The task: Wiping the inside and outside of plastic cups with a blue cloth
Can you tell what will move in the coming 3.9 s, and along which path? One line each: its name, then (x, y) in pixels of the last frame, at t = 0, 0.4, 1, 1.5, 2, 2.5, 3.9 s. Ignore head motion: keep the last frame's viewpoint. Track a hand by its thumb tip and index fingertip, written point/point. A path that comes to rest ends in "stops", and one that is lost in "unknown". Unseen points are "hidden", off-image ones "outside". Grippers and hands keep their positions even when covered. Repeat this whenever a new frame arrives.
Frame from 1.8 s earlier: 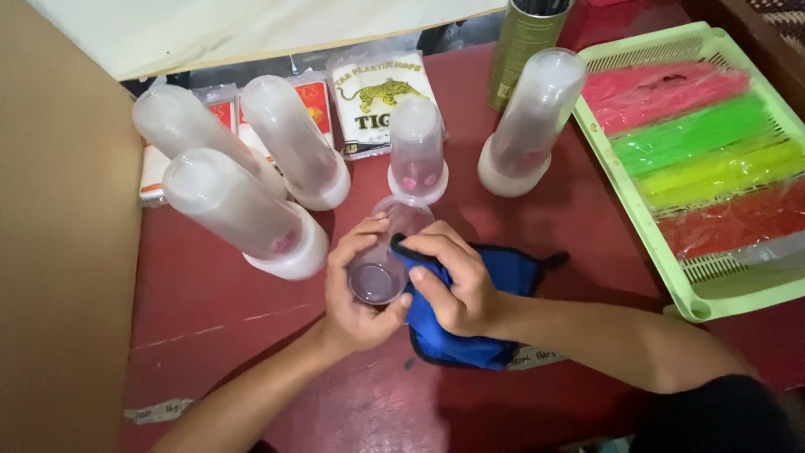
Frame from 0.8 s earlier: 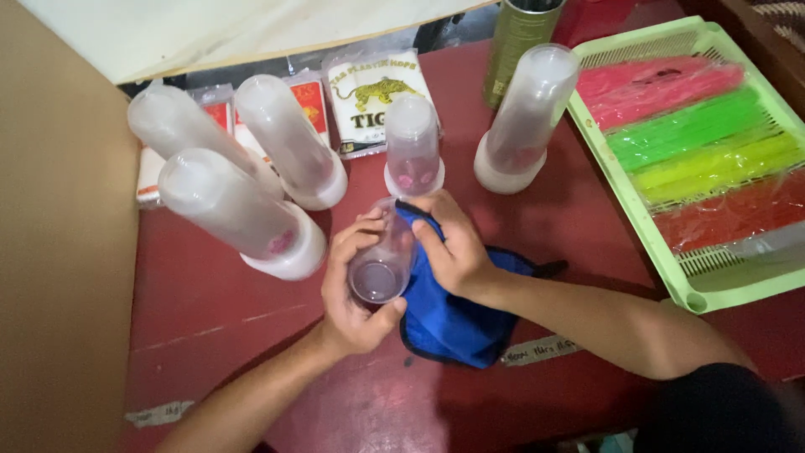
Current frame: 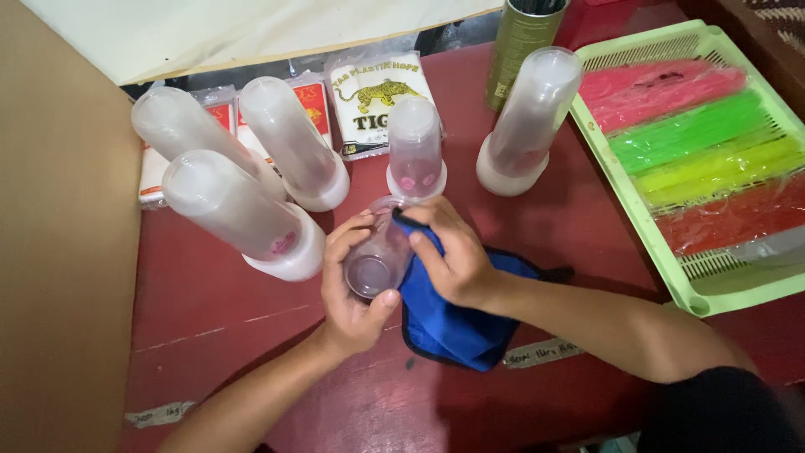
left hand: (399, 291)/(368, 232) (396, 286)/(368, 227) (408, 279)/(364, 225) (406, 286)/(361, 229) (406, 290)/(362, 233) (414, 291)/(366, 236) (370, 273)/(348, 200)
right hand: (414, 232)/(401, 217) (411, 224)/(398, 205) (419, 202)/(409, 186) (413, 220)/(401, 200) (404, 259)/(391, 241) (416, 221)/(405, 204) (437, 226)/(428, 204)

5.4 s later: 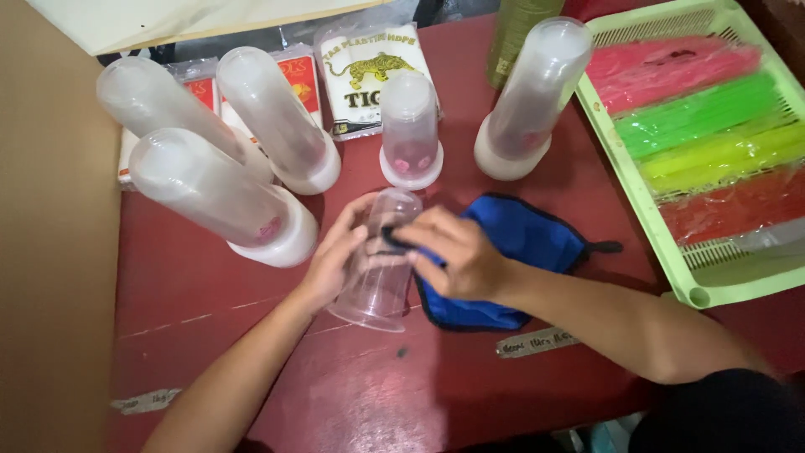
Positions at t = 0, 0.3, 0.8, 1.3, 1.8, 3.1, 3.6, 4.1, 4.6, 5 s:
clear plastic cup: (380, 262) (381, 257) (385, 259) (383, 249) (388, 248) (385, 247) (387, 252) (386, 254) (385, 252) (381, 243)
left hand: (362, 229)/(378, 194) (368, 233)/(386, 204) (383, 243)/(392, 200) (374, 236)/(381, 193) (377, 236)/(387, 196) (368, 237)/(381, 198) (375, 243)/(383, 200) (369, 239)/(380, 200) (372, 237)/(380, 196) (363, 231)/(371, 198)
right hand: (405, 251)/(395, 233) (414, 222)/(405, 202) (414, 217)/(407, 191) (410, 218)/(400, 195) (415, 221)/(400, 207) (405, 236)/(393, 214) (404, 243)/(390, 224) (406, 252)/(386, 236) (404, 259)/(384, 242) (398, 290)/(373, 279)

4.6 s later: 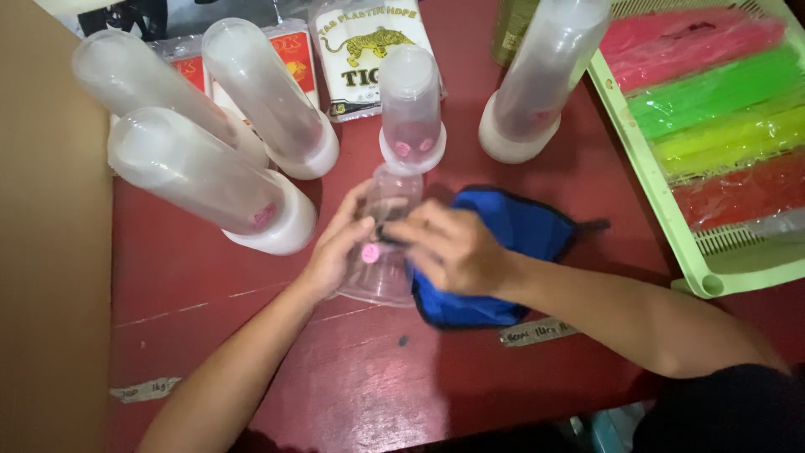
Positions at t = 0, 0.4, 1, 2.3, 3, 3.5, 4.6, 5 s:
clear plastic cup: (386, 239) (382, 230) (385, 238) (389, 233) (383, 223) (382, 218) (372, 211) (372, 213)
left hand: (372, 223)/(381, 181) (363, 217)/(371, 183) (368, 222)/(381, 184) (372, 226)/(385, 187) (363, 214)/(372, 181) (362, 213)/(369, 179) (358, 208)/(362, 178) (344, 200)/(349, 172)
right hand: (406, 246)/(385, 229) (399, 278)/(373, 267) (398, 261)/(384, 247) (418, 198)/(405, 173) (411, 260)/(390, 244) (408, 242)/(393, 220) (412, 258)/(386, 257) (413, 278)/(386, 273)

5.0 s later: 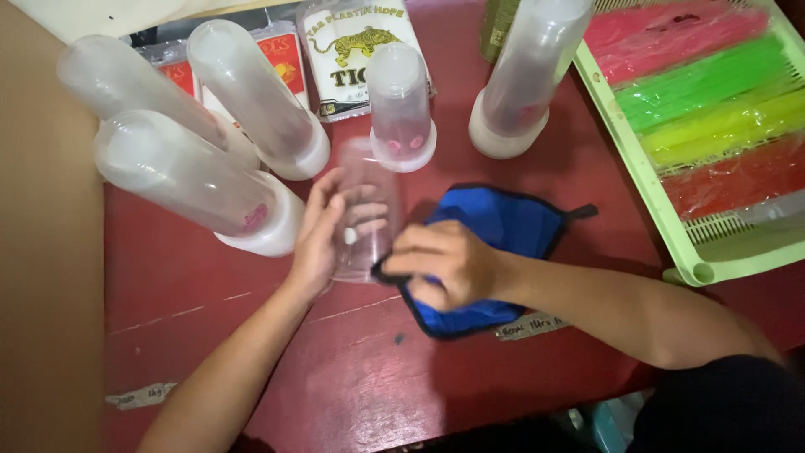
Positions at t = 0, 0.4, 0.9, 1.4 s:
clear plastic cup: (365, 211) (375, 220) (378, 223) (384, 230)
left hand: (337, 199)/(341, 172) (361, 215)/(366, 173) (360, 214)/(379, 184) (373, 231)/(378, 181)
right hand: (406, 274)/(379, 270) (405, 233)/(392, 223) (406, 214)/(399, 192) (418, 199)/(408, 176)

